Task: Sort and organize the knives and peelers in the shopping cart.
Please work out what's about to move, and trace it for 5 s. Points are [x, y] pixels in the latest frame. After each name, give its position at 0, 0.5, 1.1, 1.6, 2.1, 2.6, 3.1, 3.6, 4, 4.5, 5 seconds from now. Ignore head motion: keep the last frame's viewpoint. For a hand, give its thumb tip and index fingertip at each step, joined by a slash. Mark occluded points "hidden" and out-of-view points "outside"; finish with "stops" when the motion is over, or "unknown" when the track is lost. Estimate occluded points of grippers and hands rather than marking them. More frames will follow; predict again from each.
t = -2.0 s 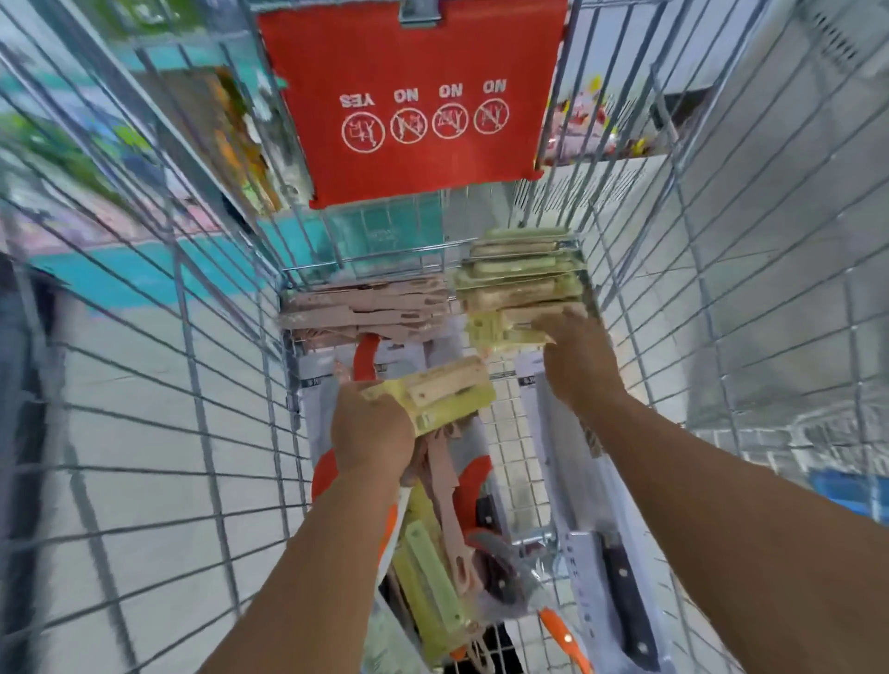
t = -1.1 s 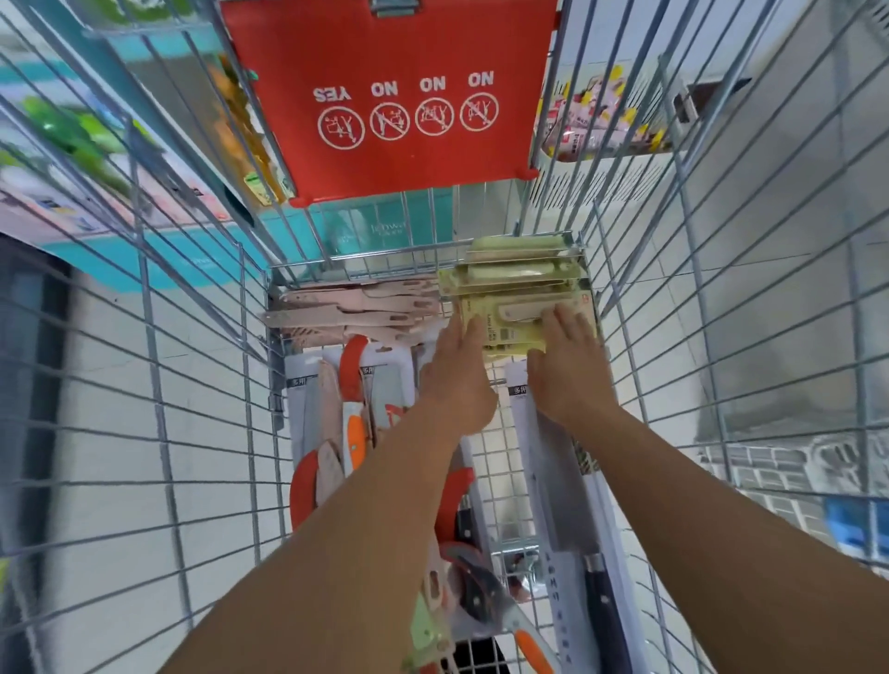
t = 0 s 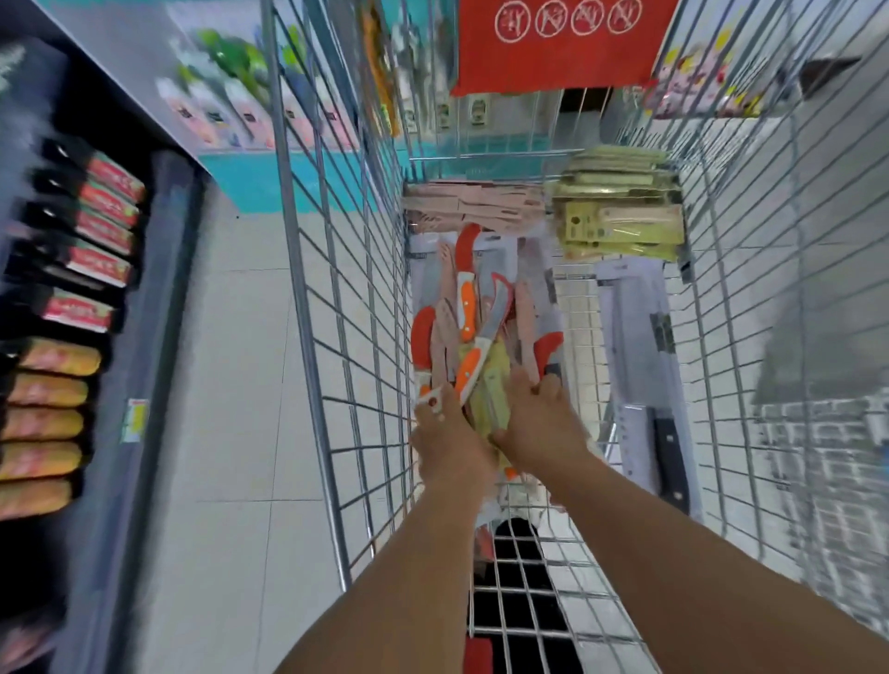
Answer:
yellow-green packaged peeler: [486, 392] [473, 389] [495, 383] [535, 295] [564, 247] [616, 212] [624, 230] stops
yellow-green packaged peeler: hidden hidden [575, 393] [635, 236] [653, 212] hidden hidden hidden hidden hidden hidden
orange curved knife with red sheath: [545, 359] [545, 359] [545, 359] [545, 359] [545, 359] [545, 359] [545, 359] [545, 359] [545, 359] [545, 359] [539, 378]
left hand: [491, 448]/[452, 387] [451, 423]/[431, 377] [478, 390]/[470, 341] [526, 271]/[521, 243] [564, 218]/[560, 197] [596, 227]/[616, 186] [529, 294]/[532, 245] [490, 367]/[476, 346] [470, 351]/[447, 343] [466, 356]/[461, 355] [521, 409]/[473, 409]
right hand: [498, 428]/[517, 372] [477, 409]/[507, 376] [582, 384]/[581, 388] [618, 241]/[612, 262] [613, 215]/[610, 217] [656, 192]/[650, 194] [589, 282]/[592, 268] [507, 352]/[527, 356] [530, 353]/[538, 347] [523, 340]/[529, 345] [509, 364]/[524, 354]

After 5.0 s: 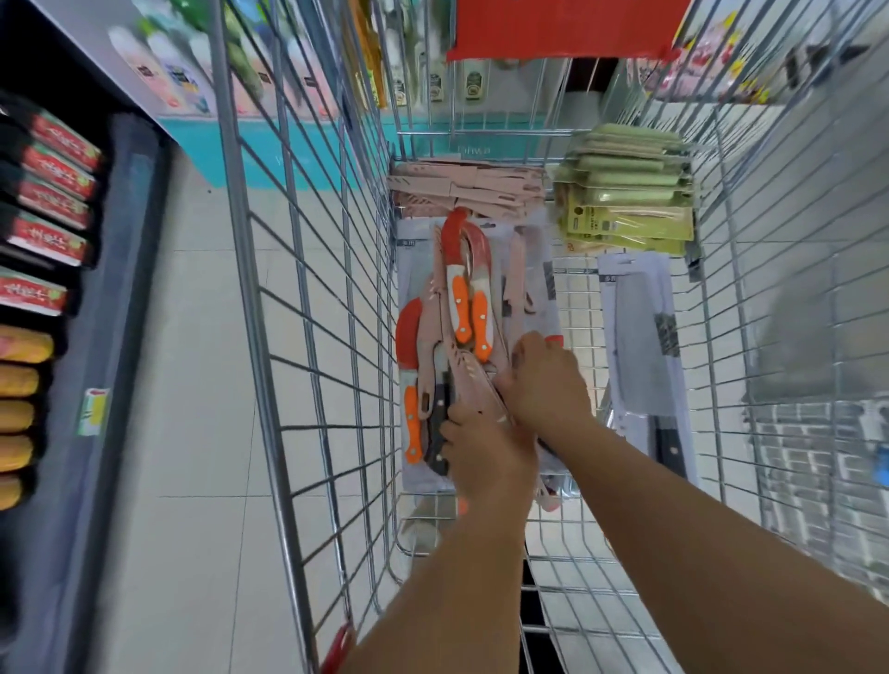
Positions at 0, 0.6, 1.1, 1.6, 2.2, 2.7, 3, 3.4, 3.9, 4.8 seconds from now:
pink sheathed paring knife: [444, 284] [444, 284] [444, 284] [439, 300] [437, 228] [445, 166] [437, 151] [437, 161] hidden hidden
pink sheathed paring knife: [476, 389] [526, 362] [513, 341] [518, 284] [520, 245] [471, 158] [449, 152] [452, 158] hidden hidden
pink sheathed paring knife: [518, 275] [518, 275] [518, 275] [518, 275] [518, 275] [518, 275] [518, 275] [518, 275] [523, 257] [527, 275]
pink sheathed paring knife: hidden hidden hidden hidden [432, 210] [432, 210] [432, 210] [432, 210] [437, 255] [434, 290]
left hand: [515, 415]/[462, 414] [475, 420]/[446, 413] [439, 400]/[433, 391] [444, 338]/[440, 341] [448, 263]/[458, 270] [474, 183]/[481, 190] [466, 159]/[467, 166] [462, 225]/[481, 214] [465, 299]/[428, 280] [473, 335]/[428, 284]
right hand: [502, 366]/[519, 355] [533, 392]/[536, 402] [479, 383]/[512, 377] [529, 318]/[544, 308] [546, 288]/[552, 292] [494, 155]/[497, 153] [468, 170]/[475, 169] [493, 178]/[477, 153] [523, 292]/[525, 276] [540, 309]/[544, 306]

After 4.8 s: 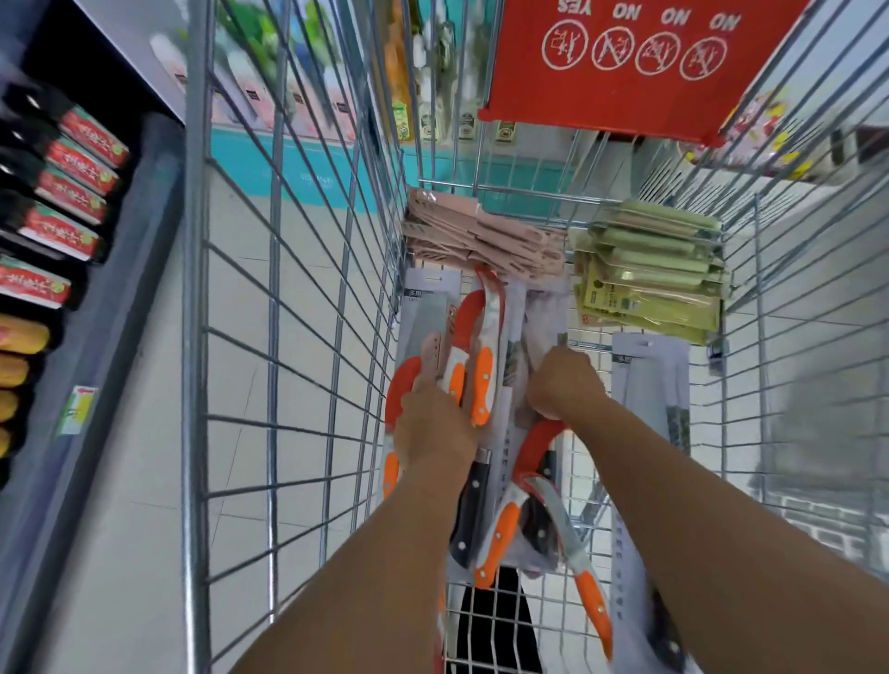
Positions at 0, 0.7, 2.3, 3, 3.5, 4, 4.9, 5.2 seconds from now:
pink sheathed paring knife: [535, 347] [523, 345] [476, 215] [497, 245] hidden hidden hidden hidden
pink sheathed paring knife: [431, 364] [470, 341] [456, 227] [477, 249] hidden hidden hidden hidden
orange curved knife with red sheath: [458, 354] [458, 354] [458, 354] [458, 354] [439, 372] [407, 373] stops
orange curved knife with red-edged blade: [488, 347] [488, 347] [488, 347] [488, 347] [463, 375] [484, 520] stops
orange curved knife with red sheath: [515, 496] [515, 496] [515, 496] [515, 496] [515, 496] [527, 478] [455, 463] [442, 535]
orange curved knife with bare blade: [576, 556] [576, 556] [576, 556] [576, 556] [575, 563] [574, 573] [498, 586] [445, 594]
left hand: [469, 404]/[429, 342] [476, 419]/[438, 372] [511, 260]/[494, 244] [456, 388]/[429, 326] [435, 419]/[438, 368] [527, 501]/[509, 456] [438, 450]/[417, 389] [497, 494]/[499, 436]
right hand: [544, 385]/[549, 380] [547, 382]/[546, 406] [497, 227]/[498, 196] [513, 333]/[511, 295] [463, 434]/[458, 377] [554, 512]/[578, 497] [457, 460]/[445, 470] [527, 476]/[564, 429]

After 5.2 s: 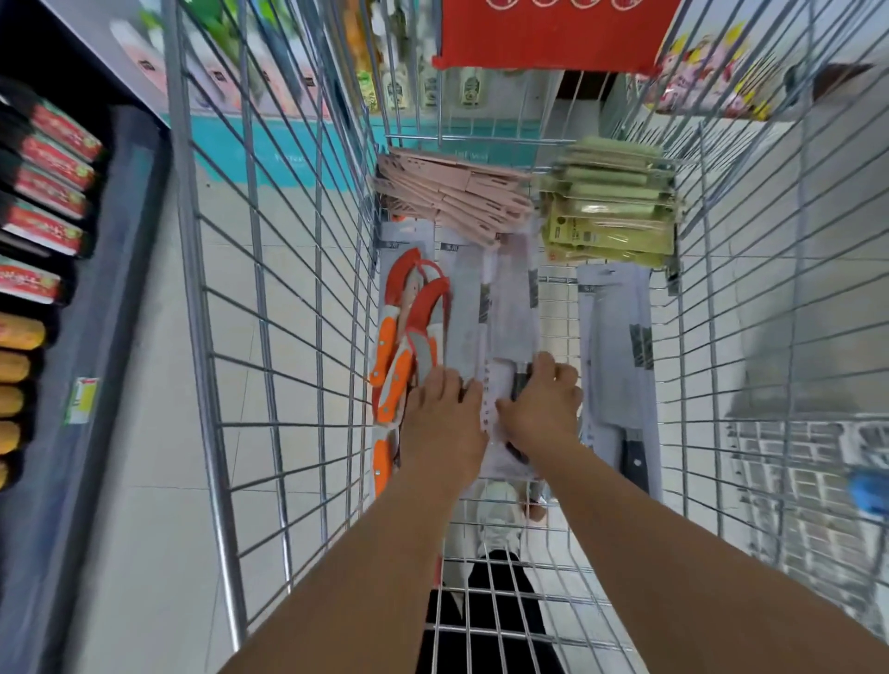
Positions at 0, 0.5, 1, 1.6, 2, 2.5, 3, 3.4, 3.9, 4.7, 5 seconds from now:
pink sheathed paring knife: [406, 342] [406, 342] [406, 342] [406, 342] [406, 342] [406, 342] [406, 342] [419, 338] [414, 328] [488, 383] [428, 402]
packaged black-handled cleaver: [513, 341] [542, 361] [584, 405] [601, 390] [601, 390] [601, 390] [601, 390] [601, 390] [601, 390] hidden hidden
packaged black-handled kitchen knife: [464, 341] [466, 348] [472, 370] [536, 399] stops
packaged black-handled kitchen knife: [400, 341] [400, 341] [400, 341] [400, 341] [400, 341] [400, 341] [400, 341] [405, 362] [455, 362] [604, 417] [594, 402]
orange curved knife with red-edged blade: [435, 327] [435, 327] [435, 327] [435, 327] [446, 366] [495, 346] [502, 344] stops
orange curved knife with bare blade: [389, 417] [389, 417] [389, 417] [389, 417] [431, 392] [477, 372] [487, 392] stops
left hand: [482, 417]/[480, 367] [465, 437]/[462, 370] [480, 449]/[460, 375] [475, 437]/[473, 385] [418, 439]/[410, 373] [415, 448]/[388, 390] [414, 415]/[414, 385] [394, 396]/[410, 402] [404, 411]/[405, 409] [471, 464]/[469, 438] [429, 481]/[408, 456]
right hand: [508, 400]/[540, 356] [540, 427]/[572, 350] [582, 436]/[610, 386] [528, 412]/[531, 371] [459, 440]/[436, 386] [478, 416]/[463, 377] [445, 414]/[440, 410] [430, 400]/[432, 392] [465, 394]/[480, 367] [615, 462]/[643, 444] [548, 417]/[557, 377]

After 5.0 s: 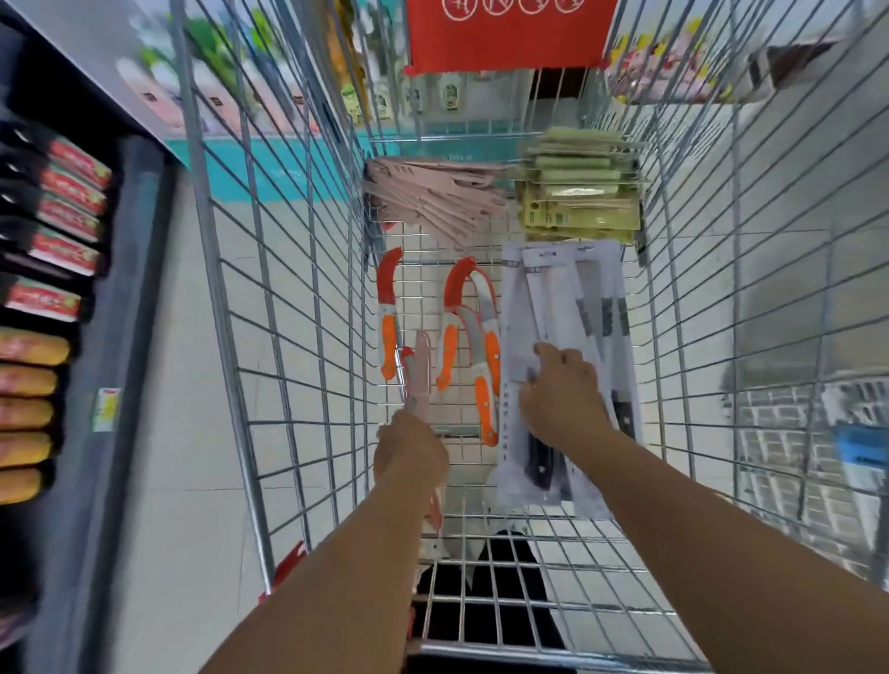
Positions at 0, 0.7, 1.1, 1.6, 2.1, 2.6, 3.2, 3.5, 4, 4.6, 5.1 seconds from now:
pink sheathed paring knife: [421, 372] [413, 344] [430, 329] [427, 326] [405, 360] [399, 301] [419, 192] [417, 188] [434, 188] hidden hidden
orange curved knife with red sheath: [388, 313] [388, 313] [388, 313] [388, 313] [388, 313] [388, 313] [388, 313] [388, 313] [397, 306] [407, 361] [406, 385]
orange curved knife with red-edged blade: [490, 327] [490, 327] [490, 327] [472, 328] [466, 362] [459, 402] [457, 395] stops
orange curved knife with red sheath: [450, 321] [450, 321] [450, 321] [450, 321] [401, 355] hidden hidden hidden hidden hidden [423, 387]
orange curved knife with bare blade: [481, 368] [481, 368] [481, 368] [462, 377] [441, 422] [436, 435] [442, 446] stops
left hand: [427, 446]/[408, 427] [442, 396]/[413, 350] [423, 373]/[418, 350] [444, 367]/[432, 366] [404, 408]/[392, 399] [410, 319]/[432, 330] [439, 310]/[424, 275] [422, 330]/[399, 282] [415, 339]/[410, 294] [438, 414]/[442, 376] [528, 623]/[535, 547]
right hand: [531, 380]/[538, 345] [485, 370]/[489, 326] [472, 372]/[477, 320] [451, 384]/[482, 333] [441, 402]/[463, 373] [434, 339]/[423, 335] [471, 227]/[445, 189] [467, 217]/[445, 185] [449, 307]/[440, 272] [467, 400]/[458, 342] [567, 612]/[559, 532]

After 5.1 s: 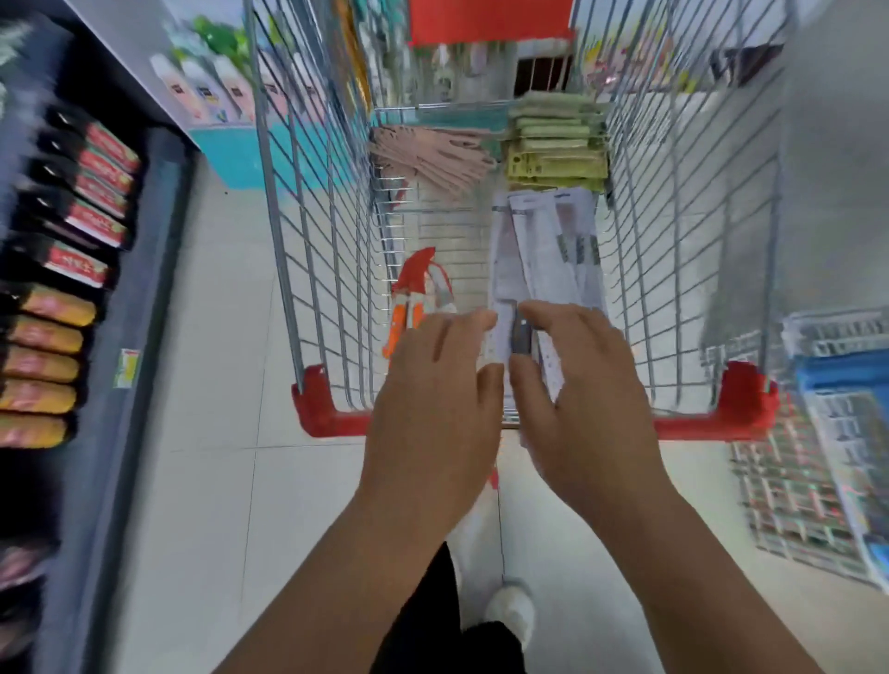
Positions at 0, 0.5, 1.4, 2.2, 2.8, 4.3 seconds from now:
orange curved knife with red sheath: [493, 479] [493, 479] [469, 452] [496, 476] [637, 561] [427, 260]
left hand: [491, 354]/[496, 306] [503, 561]/[505, 504] [442, 454]/[461, 431] [488, 492]/[479, 489] [607, 593]/[612, 570] [434, 307]/[438, 257]
right hand: [520, 352]/[516, 308] [542, 561]/[539, 514] [491, 493]/[491, 460] [494, 500]/[530, 487] [618, 580]/[599, 580] [499, 277]/[494, 258]

